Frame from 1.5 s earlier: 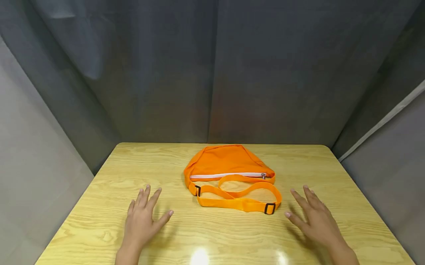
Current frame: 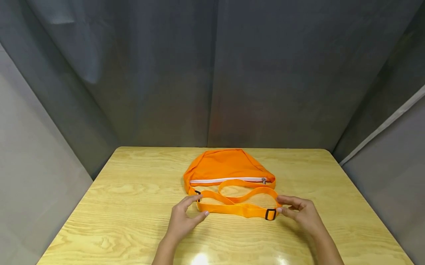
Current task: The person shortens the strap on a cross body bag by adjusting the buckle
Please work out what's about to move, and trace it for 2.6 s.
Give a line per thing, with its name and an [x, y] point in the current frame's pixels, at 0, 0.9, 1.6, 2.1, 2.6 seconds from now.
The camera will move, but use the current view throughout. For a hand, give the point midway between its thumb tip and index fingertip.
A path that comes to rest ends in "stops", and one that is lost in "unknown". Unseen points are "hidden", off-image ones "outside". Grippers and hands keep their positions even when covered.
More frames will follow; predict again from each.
left hand: [212, 202] [249, 203] [265, 206] [263, 207] [259, 206]

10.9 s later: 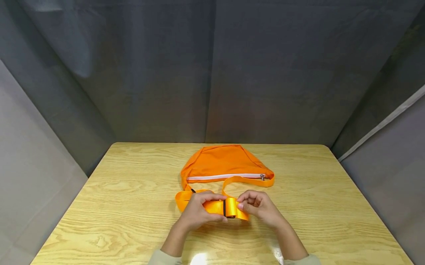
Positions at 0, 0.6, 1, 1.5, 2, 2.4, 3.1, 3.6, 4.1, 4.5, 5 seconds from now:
left hand: [233, 207] [232, 205] [225, 204] [220, 205] [218, 206] [216, 204] [213, 205] [220, 202] [215, 203] [219, 204] [219, 203]
right hand: [244, 203] [237, 205] stops

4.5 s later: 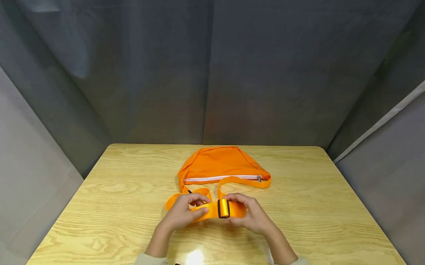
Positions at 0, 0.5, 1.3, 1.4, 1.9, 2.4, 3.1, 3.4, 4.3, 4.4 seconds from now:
left hand: [216, 205] [216, 205] [216, 206] [218, 207] [213, 207] [216, 205] [217, 205] [215, 206] [224, 211] [225, 211]

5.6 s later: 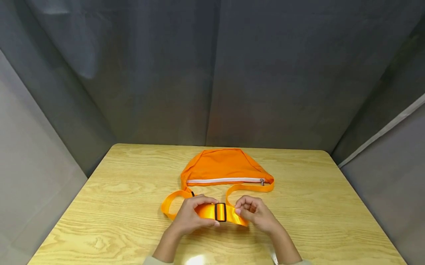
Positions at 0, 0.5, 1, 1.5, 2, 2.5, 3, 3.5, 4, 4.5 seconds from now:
right hand: [242, 208] [240, 206] [239, 208] [240, 208] [241, 209] [238, 209] [241, 210] [237, 209] [236, 210] [228, 211]

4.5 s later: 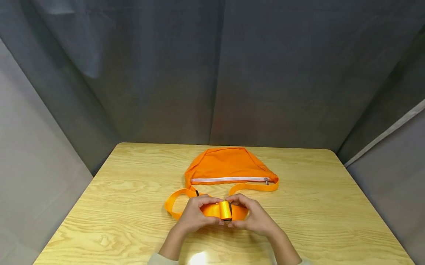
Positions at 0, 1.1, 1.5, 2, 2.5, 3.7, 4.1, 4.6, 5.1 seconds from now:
left hand: [229, 210] [218, 209] [211, 210] [217, 209] [220, 209] [214, 209] [217, 209] [211, 208] [210, 207]
right hand: [232, 210] [233, 210] [237, 211] [235, 209] [234, 209] [238, 208] stops

